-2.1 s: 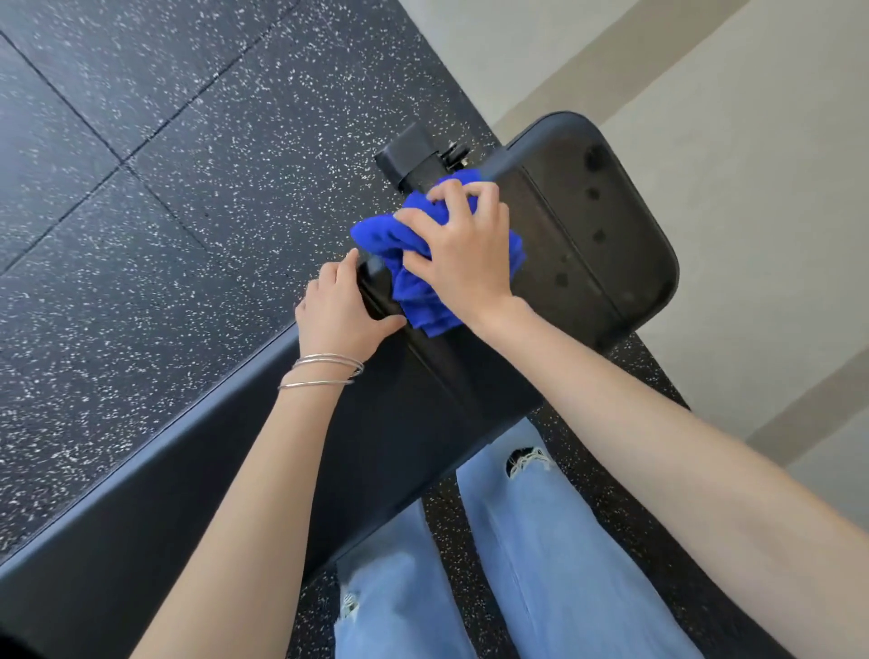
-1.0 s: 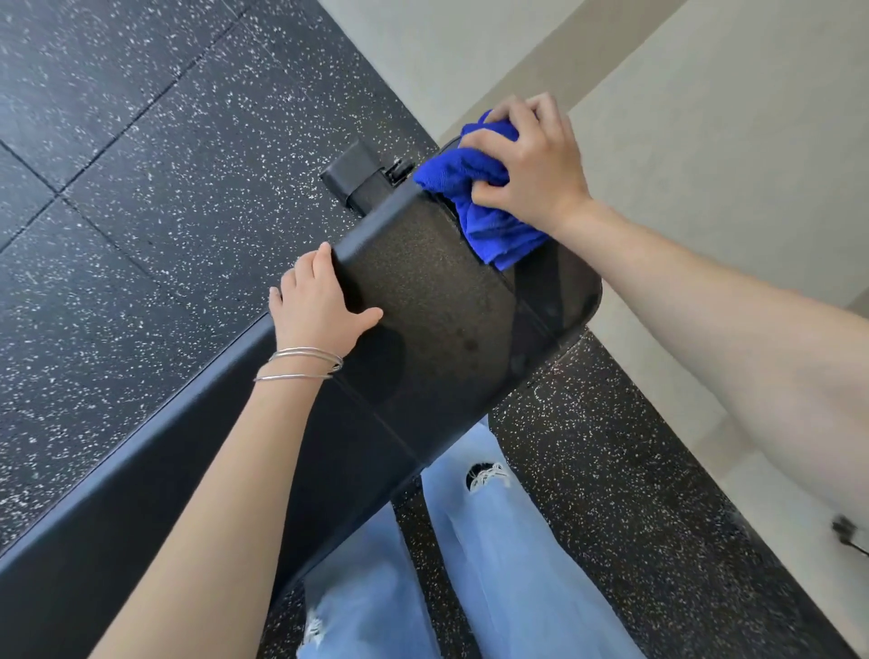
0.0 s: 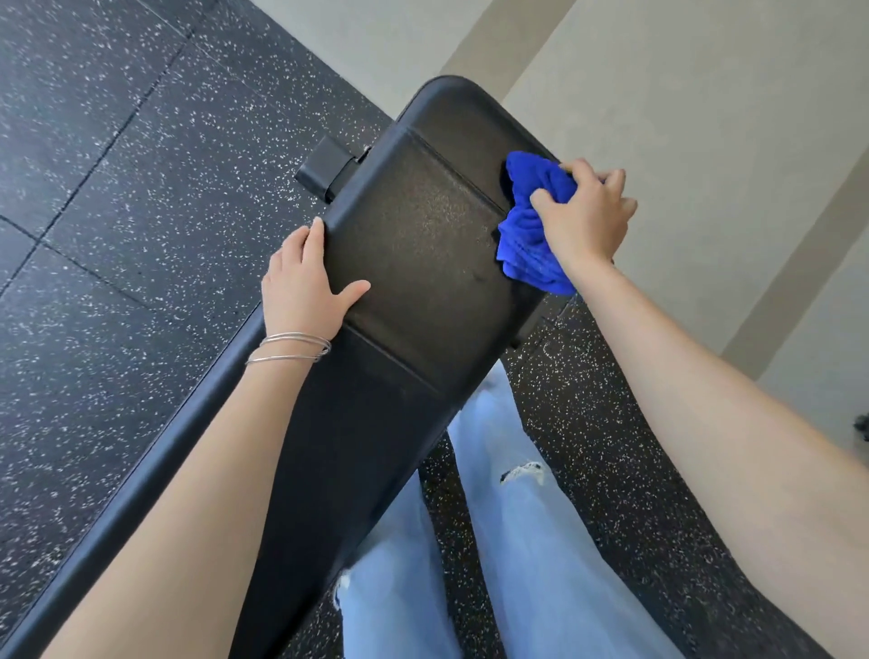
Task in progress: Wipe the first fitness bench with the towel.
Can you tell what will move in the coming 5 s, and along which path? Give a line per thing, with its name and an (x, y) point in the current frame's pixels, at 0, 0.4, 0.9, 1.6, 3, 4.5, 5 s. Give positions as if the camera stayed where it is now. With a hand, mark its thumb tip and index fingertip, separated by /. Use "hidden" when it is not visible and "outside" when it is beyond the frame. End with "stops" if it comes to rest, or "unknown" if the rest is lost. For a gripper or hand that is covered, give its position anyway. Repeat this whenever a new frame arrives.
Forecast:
blue towel: (540, 221) (423, 361) (494, 296) (406, 396) (290, 459) outside hidden
left hand: (363, 277)/(312, 215) (301, 366)/(266, 296) (281, 382)/(255, 316) (273, 392)/(250, 327) (278, 564)/(224, 557) outside unknown
right hand: (546, 190)/(557, 172) (403, 366)/(408, 343) (507, 279)/(521, 255) (420, 394)/(398, 382) (295, 478)/(271, 463) outside unknown

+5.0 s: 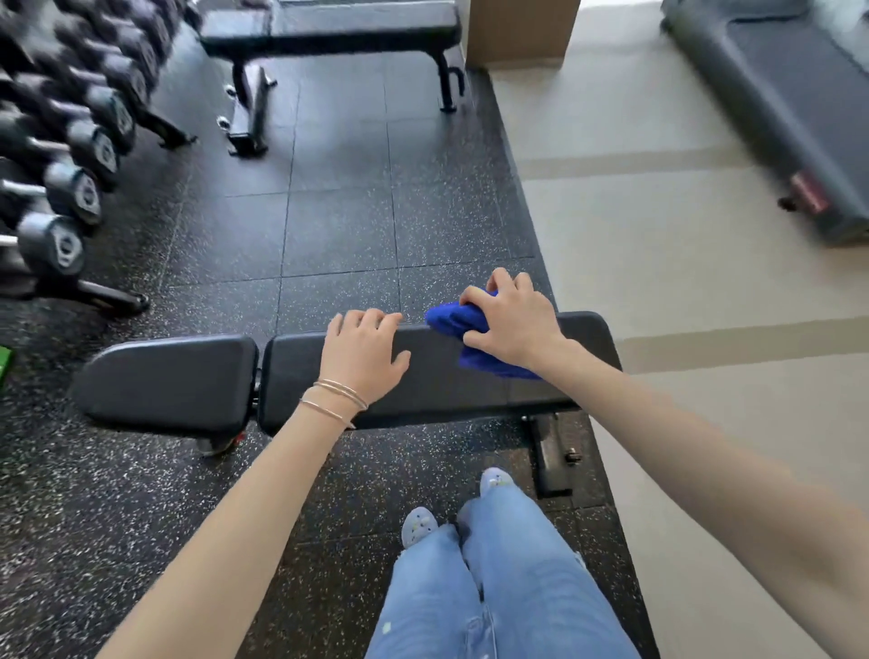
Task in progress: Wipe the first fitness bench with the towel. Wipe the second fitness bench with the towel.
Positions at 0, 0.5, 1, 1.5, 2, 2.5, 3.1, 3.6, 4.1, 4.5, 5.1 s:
blue towel: (483, 337) (623, 319) (801, 290) (817, 163) (847, 111) outside outside outside outside outside outside
left hand: (407, 346)/(398, 310) (526, 304)/(500, 254) (679, 286)/(641, 229) (718, 147)/(694, 89) (765, 90)/(745, 37) outside/(860, 11) (856, 20)/outside outside outside outside outside
right hand: (465, 333)/(469, 304) (604, 305)/(604, 273) (792, 270)/(777, 236) (808, 141)/(802, 109) (840, 86)/(830, 62) outside outside outside outside outside outside

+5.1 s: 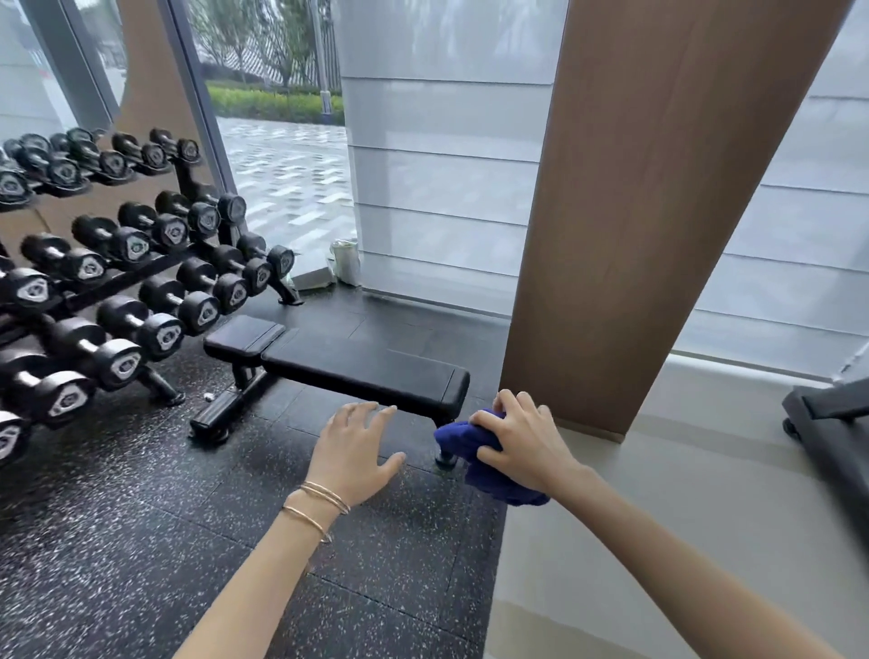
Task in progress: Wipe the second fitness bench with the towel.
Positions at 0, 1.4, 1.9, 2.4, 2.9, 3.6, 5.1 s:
blue towel: (490, 459) (432, 300) (423, 331) (433, 370) (435, 377) (438, 384) (448, 374)
left hand: (404, 447)/(392, 397) (386, 297)/(385, 282) (390, 323)/(396, 313) (403, 375)/(411, 356) stops
right hand: (477, 442)/(474, 419) (429, 292)/(431, 288) (422, 326)/(426, 324) (425, 370)/(432, 365) (426, 381)/(432, 372) (429, 388)/(435, 379) (444, 374)/(451, 370)

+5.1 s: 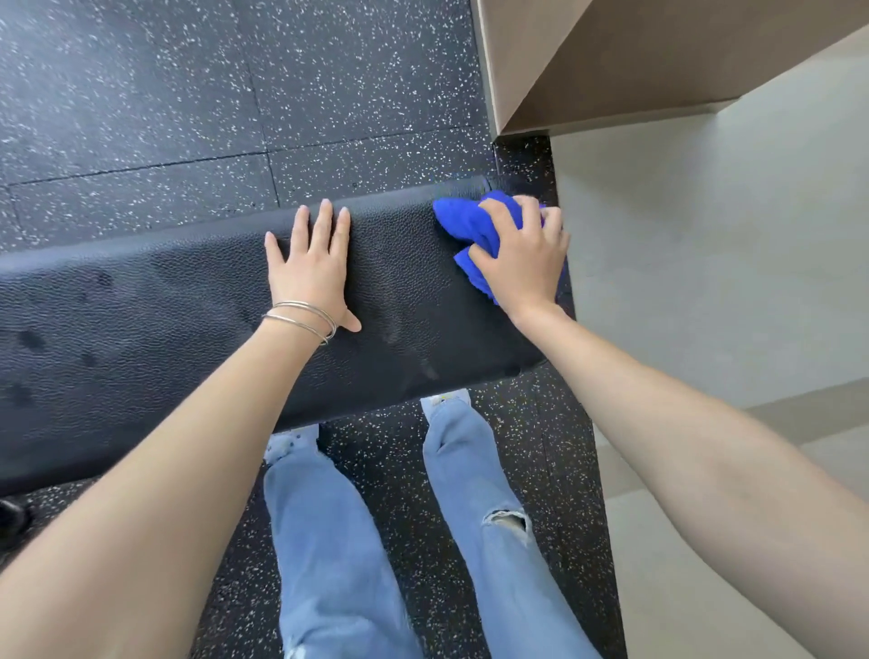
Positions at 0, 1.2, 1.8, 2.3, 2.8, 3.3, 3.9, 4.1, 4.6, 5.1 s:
blue towel: (492, 240) (359, 374) (325, 322) (410, 268) (351, 268) (370, 220) (400, 222) (277, 251) (288, 341) (154, 412)
left hand: (356, 331)/(340, 208) (248, 310)/(240, 220) (211, 327)/(213, 229) (191, 361)/(185, 239) (192, 361)/(154, 232) (190, 361)/(152, 229) (161, 357)/(136, 257) (121, 371)/(94, 271) (68, 404)/(52, 293) (68, 411)/(54, 297)
right hand: (480, 248)/(489, 215) (331, 416)/(344, 368) (313, 319)/(339, 296) (406, 248)/(433, 234) (351, 292)/(336, 248) (342, 208)/(373, 182) (384, 201)/(417, 179) (257, 238)/(290, 211) (284, 365)/(284, 319) (140, 451)/(135, 395)

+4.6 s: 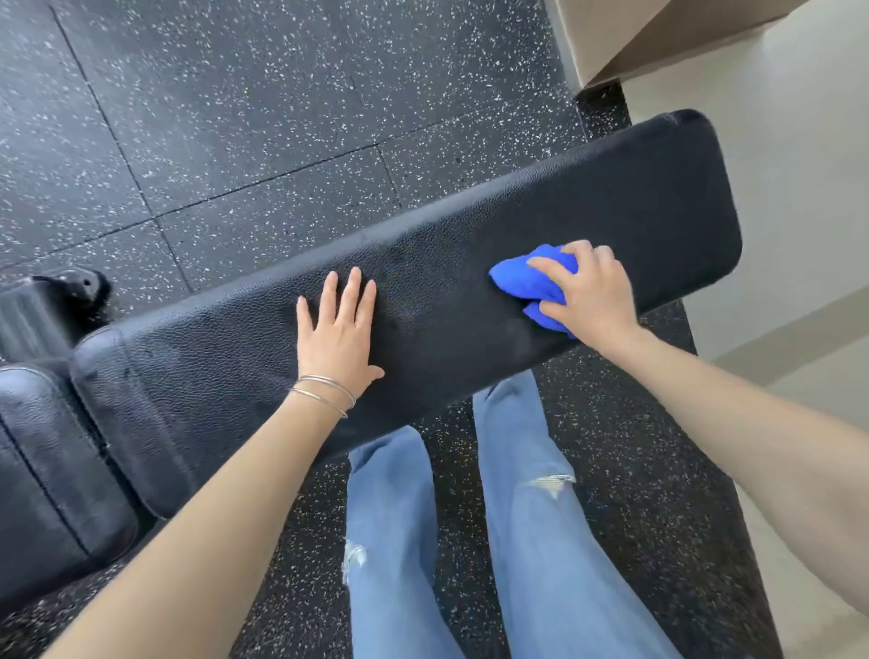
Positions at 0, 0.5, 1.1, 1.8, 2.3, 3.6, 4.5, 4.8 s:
blue towel: (546, 284) (455, 363) (466, 340) (393, 239) (451, 232) (337, 401) (350, 267) (167, 324)
left hand: (381, 369)/(365, 275) (380, 376)/(366, 278) (368, 377)/(352, 285) (325, 378)/(293, 288) (320, 377)/(272, 310) (190, 461)/(148, 386) (141, 461)/(102, 386) (102, 486)/(37, 422)
right hand: (544, 306)/(539, 266) (446, 398)/(439, 350) (444, 348)/(468, 310) (369, 239)/(371, 196) (440, 214)/(455, 188) (347, 425)/(319, 399) (327, 244)/(354, 223) (126, 321)/(141, 282)

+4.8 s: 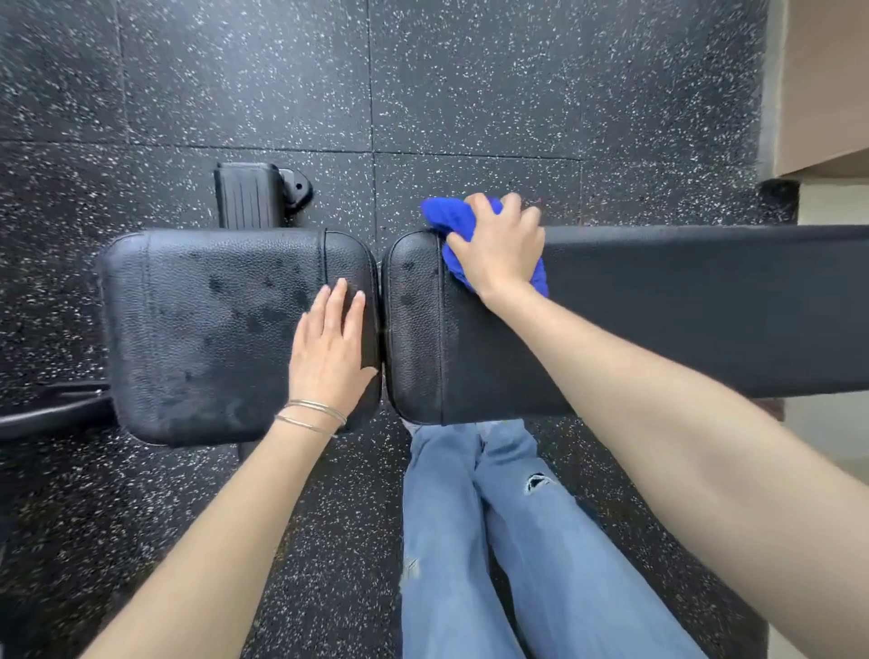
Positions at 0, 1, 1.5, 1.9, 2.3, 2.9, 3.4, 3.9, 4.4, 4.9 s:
blue towel: (481, 246) (449, 359) (491, 242) (527, 410) (658, 351) (491, 400) (462, 318) (331, 418) (333, 234) (318, 387)
left hand: (371, 365)/(353, 288) (342, 418)/(329, 348) (373, 417)/(338, 358) (406, 423)/(394, 368) (415, 427)/(399, 371) (333, 431)/(326, 364) (232, 432)/(231, 372) (221, 415)/(187, 337) (226, 419)/(187, 336) (216, 417)/(189, 337)
right hand: (454, 231)/(476, 203) (439, 385)/(440, 346) (472, 229)/(487, 196) (528, 430)/(519, 422) (658, 343)/(672, 318) (503, 432)/(484, 397) (449, 304)/(483, 280) (329, 457)/(319, 411) (311, 214)/(330, 185) (329, 420)/(313, 384)

